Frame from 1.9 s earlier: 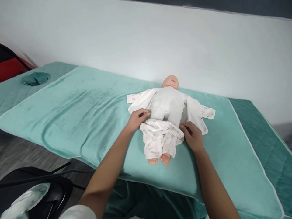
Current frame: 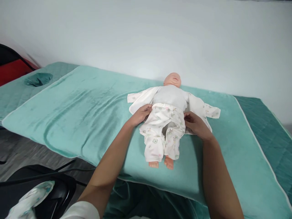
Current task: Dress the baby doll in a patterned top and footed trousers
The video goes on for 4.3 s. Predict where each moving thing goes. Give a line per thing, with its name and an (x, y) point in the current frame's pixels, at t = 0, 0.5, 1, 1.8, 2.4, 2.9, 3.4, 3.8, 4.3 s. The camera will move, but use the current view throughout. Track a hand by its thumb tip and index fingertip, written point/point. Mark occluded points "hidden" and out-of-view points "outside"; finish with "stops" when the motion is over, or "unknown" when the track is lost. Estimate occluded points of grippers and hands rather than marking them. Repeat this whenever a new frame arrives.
left hand: (154, 109)/(154, 111) (154, 114)/(154, 113) (154, 108)/(151, 111) (157, 106)/(157, 104) (156, 109)/(159, 104) (160, 116)/(162, 108) (161, 111)/(163, 109) (160, 109)/(163, 108) (162, 109)/(163, 107)
right hand: (181, 121)/(182, 118) (179, 123)/(181, 120) (180, 117)/(184, 116) (177, 113)/(181, 113) (176, 114)/(180, 110) (177, 114)/(180, 110) (177, 112)/(179, 109) (179, 112)/(180, 108) (180, 112)/(179, 109)

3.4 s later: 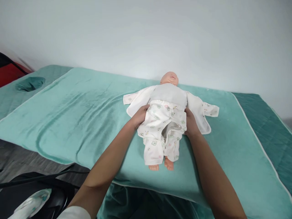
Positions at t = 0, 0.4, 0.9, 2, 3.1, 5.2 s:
left hand: (158, 112)/(160, 110) (157, 110)/(160, 108) (159, 110)/(160, 108) (157, 110)/(155, 108) (159, 97)/(155, 100) (154, 96)/(159, 90)
right hand: (175, 112)/(177, 109) (177, 112)/(178, 108) (178, 112)/(177, 109) (174, 117)/(178, 115) (177, 101)/(178, 102) unknown

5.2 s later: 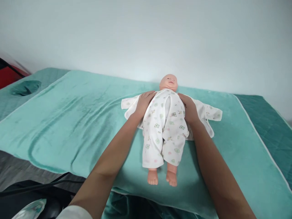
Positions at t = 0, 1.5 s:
left hand: (153, 100)/(159, 94) (156, 111)/(158, 108)

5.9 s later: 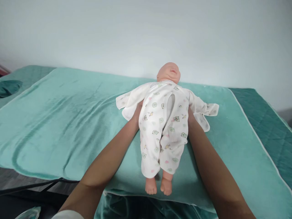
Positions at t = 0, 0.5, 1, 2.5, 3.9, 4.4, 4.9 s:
white patterned baby trousers: (164, 125) (163, 123) (163, 121) (160, 134) (162, 133) stops
right hand: (178, 102)/(177, 104) (176, 102)/(175, 104) (183, 107)/(181, 102) (158, 195)/(154, 194) (189, 160)/(187, 159) (177, 139)/(171, 131) (173, 138)/(168, 134)

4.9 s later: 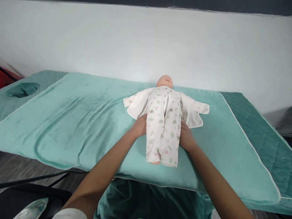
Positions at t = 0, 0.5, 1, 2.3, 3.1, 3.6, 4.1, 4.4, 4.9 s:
white patterned baby top: (165, 105) (165, 105) (165, 105) (163, 108) (162, 110) stops
left hand: (154, 125)/(157, 118) (157, 124)/(157, 114) (146, 128)/(146, 131) (151, 108)/(151, 110) (162, 83)/(165, 84) (161, 86)/(162, 88) (164, 85)/(164, 88) (164, 85)/(164, 87) (164, 89)/(165, 85)
right hand: (171, 131)/(167, 128) (170, 130)/(166, 128) (176, 134)/(174, 137) (176, 92)/(177, 95) (169, 86)/(168, 90) (169, 86)/(167, 88) (166, 87)/(165, 87) (164, 90)/(165, 90) (164, 91)/(165, 91)

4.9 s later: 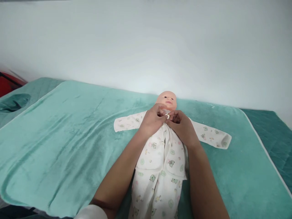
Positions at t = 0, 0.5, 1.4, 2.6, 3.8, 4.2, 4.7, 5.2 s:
white patterned baby top: (163, 141) (163, 141) (162, 144) (163, 147) (161, 146) (161, 147) (158, 150) (159, 150)
left hand: (166, 116)/(168, 108) (164, 116)/(169, 115) (162, 121)/(168, 119) (166, 128)/(167, 130) (160, 132)/(163, 130) (164, 151)/(163, 152) (163, 149)/(161, 151) (163, 151)/(161, 150)
right hand: (166, 120)/(168, 116) (169, 119)/(169, 121) (168, 124)/(169, 119) (167, 134)/(169, 129) (165, 152)/(171, 155) (170, 150)/(172, 156) (165, 150)/(168, 154) (167, 147)/(166, 154)

